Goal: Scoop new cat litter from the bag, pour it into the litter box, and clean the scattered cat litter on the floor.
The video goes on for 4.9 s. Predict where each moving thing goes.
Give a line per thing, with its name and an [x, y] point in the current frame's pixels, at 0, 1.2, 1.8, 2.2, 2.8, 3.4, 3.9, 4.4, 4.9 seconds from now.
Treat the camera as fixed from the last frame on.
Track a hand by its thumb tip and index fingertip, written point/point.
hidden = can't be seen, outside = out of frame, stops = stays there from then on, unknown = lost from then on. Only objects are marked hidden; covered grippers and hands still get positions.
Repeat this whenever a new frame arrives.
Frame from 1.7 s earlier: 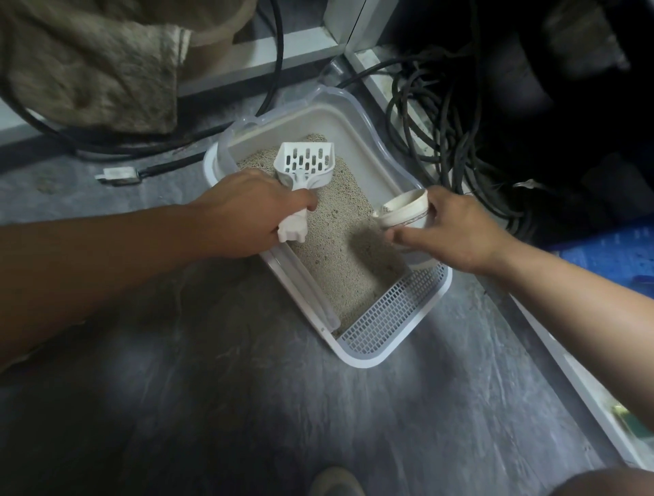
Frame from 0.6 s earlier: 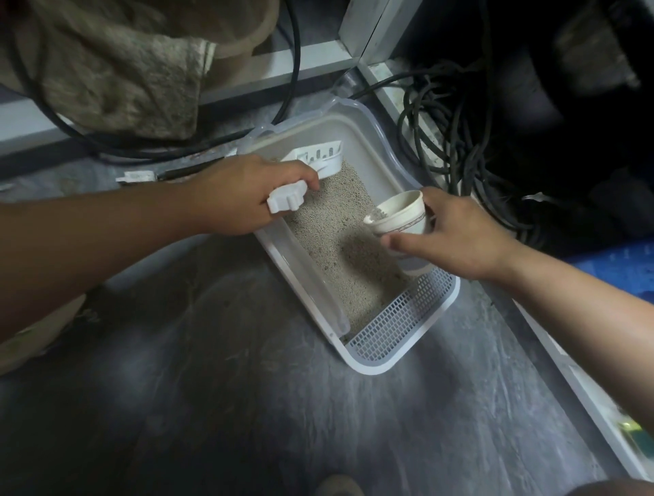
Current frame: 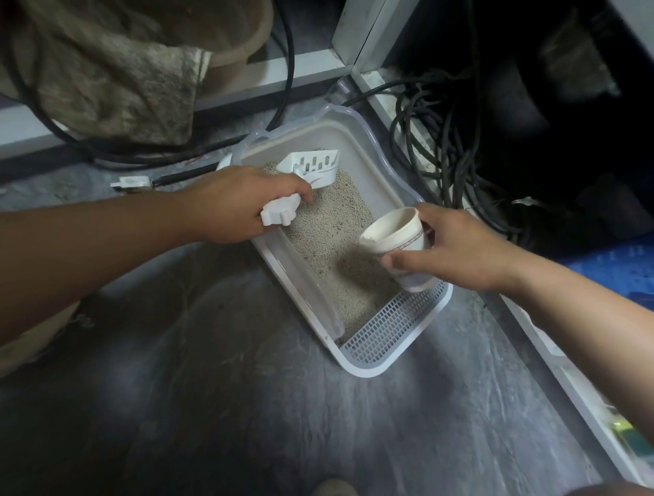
white slotted litter scoop: [301, 179] [301, 184] [300, 184] [301, 181] [302, 180] [302, 180] [303, 181] [302, 183] [310, 202]
paper cup: [402, 246] [408, 271] [418, 253] [424, 261] [431, 263] [435, 263] [431, 275] [392, 290] [407, 271]
left hand: [280, 218]/[308, 195] [287, 223]/[309, 202] [284, 225]/[308, 202] [285, 225]/[310, 199] [285, 225]/[309, 198] [286, 223]/[309, 198] [282, 224]/[307, 198] [293, 235]/[314, 207] [288, 246]/[321, 223]
right hand: [387, 261]/[396, 229] [395, 284]/[396, 256] [400, 266]/[417, 245] [403, 271]/[420, 253] [410, 277]/[426, 258] [414, 275]/[438, 257] [415, 288]/[420, 265] [377, 310]/[385, 276] [386, 279]/[406, 260]

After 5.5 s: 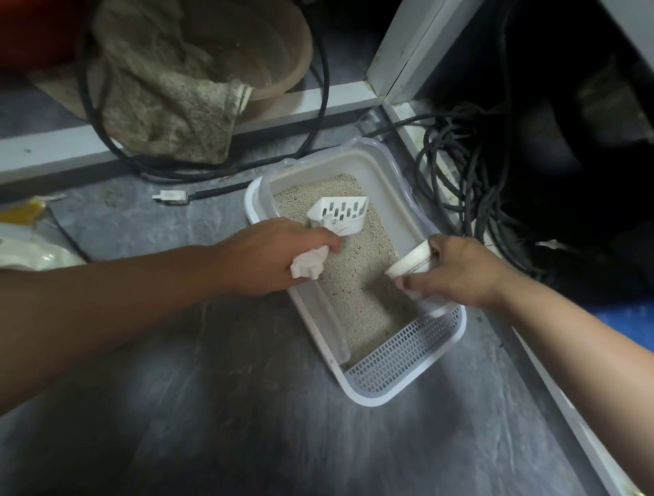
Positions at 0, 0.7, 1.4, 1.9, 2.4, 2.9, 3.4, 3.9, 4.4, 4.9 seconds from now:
white slotted litter scoop: [331, 225] outside outside outside outside outside outside [96, 384] [329, 293] [378, 329]
paper cup: [420, 274] [250, 322] [66, 301] [18, 294] [25, 290] [7, 293] outside outside stops
right hand: [396, 285]/[420, 268] [167, 362]/[218, 281] outside/[25, 281] outside outside outside outside [53, 393]/[32, 436] [342, 298]/[324, 308] [395, 338]/[385, 338]

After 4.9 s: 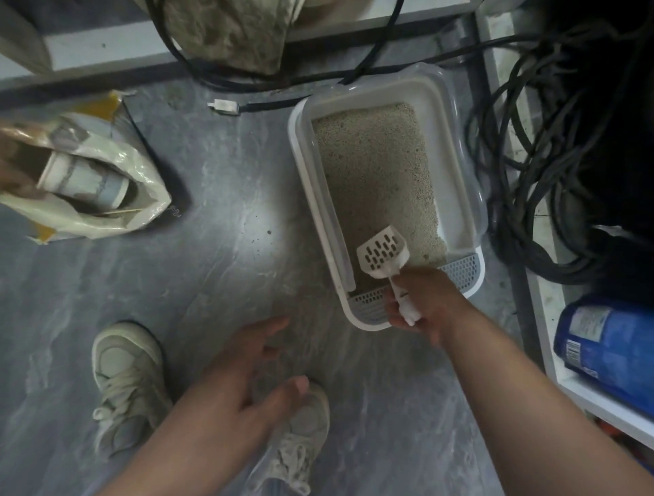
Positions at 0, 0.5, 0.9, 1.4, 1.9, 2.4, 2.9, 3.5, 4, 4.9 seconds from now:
white slotted litter scoop: [391, 271] [373, 262] [373, 265] [374, 266] [379, 274] stops
left hand: [303, 396]/[294, 321] [290, 388]/[285, 327] [302, 391]/[292, 330] [292, 410]/[288, 341] outside/[232, 480] [230, 438]/[256, 358] [272, 382]/[287, 332] [267, 288]/[270, 256] [248, 228]/[275, 239] [244, 236]/[265, 261]
right hand: [396, 285]/[387, 282] [382, 269]/[376, 276] [384, 274]/[390, 290] [396, 284]/[396, 284] [447, 481]/[442, 399] [322, 472]/[351, 422] [314, 378]/[326, 338] [283, 310]/[297, 278] [285, 293]/[288, 262] [289, 272]/[297, 263]

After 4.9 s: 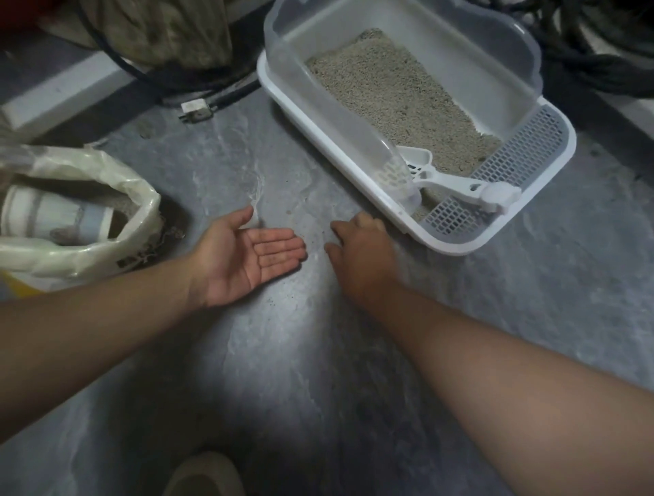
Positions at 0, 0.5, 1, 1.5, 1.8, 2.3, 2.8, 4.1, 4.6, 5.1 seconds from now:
left hand: [259, 210]/[297, 239] [266, 218]/[302, 256] [263, 218]/[298, 256] [264, 218]/[297, 258] [262, 223]/[294, 263] [275, 231]/[313, 265] [258, 226]/[299, 254] [266, 233]/[305, 270] [268, 235]/[306, 272] [273, 237]/[308, 274]
right hand: [331, 240]/[336, 230] [324, 226]/[327, 222] [334, 236]/[322, 222] [344, 247]/[337, 250] [347, 245]/[335, 241] [269, 272]/[268, 275] [338, 260]/[345, 238] [355, 277]/[339, 266] [342, 288]/[357, 270] [353, 280]/[348, 275]

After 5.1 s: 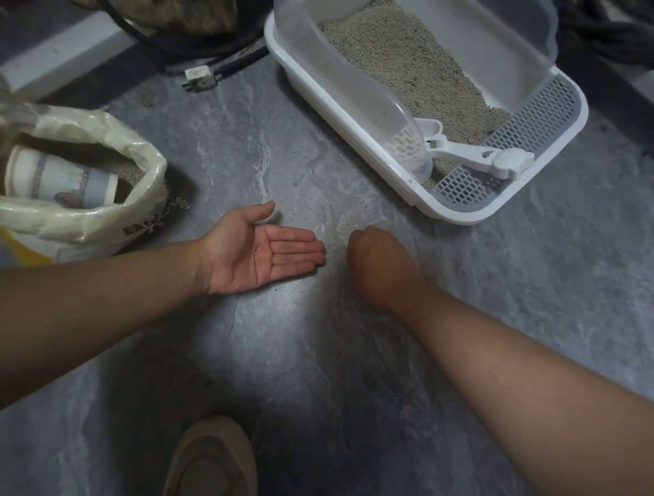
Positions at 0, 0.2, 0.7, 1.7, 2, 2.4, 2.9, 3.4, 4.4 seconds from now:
left hand: [281, 205]/[316, 244] [281, 207]/[317, 242] [292, 196]/[318, 227] [272, 201]/[312, 236] [277, 201]/[317, 237] [276, 198]/[318, 229] [286, 196]/[325, 234] [269, 201]/[309, 235] [280, 198]/[324, 229]
right hand: [361, 251]/[355, 246] [343, 247]/[335, 248] [282, 238]/[272, 231] [364, 272]/[363, 276] [355, 250]/[344, 244] [312, 235]/[311, 241] [287, 239]/[292, 246] [357, 285]/[348, 254] [288, 240]/[282, 236]

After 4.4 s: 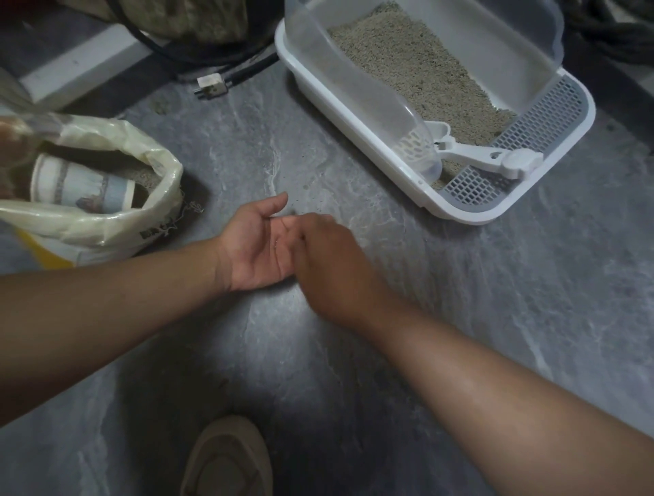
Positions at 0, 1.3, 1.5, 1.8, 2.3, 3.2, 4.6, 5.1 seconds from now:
left hand: [292, 201]/[335, 231] [283, 201]/[324, 234] [286, 201]/[326, 235] [286, 201]/[327, 235] [293, 205]/[332, 233] [291, 201]/[330, 234] [288, 89]/[368, 120] unknown
right hand: [302, 241]/[296, 238] [356, 275]/[361, 276] [373, 298]/[367, 292] [371, 282]/[365, 284] [301, 263]/[293, 251] [403, 291]/[400, 288] [374, 78]/[384, 150] unknown

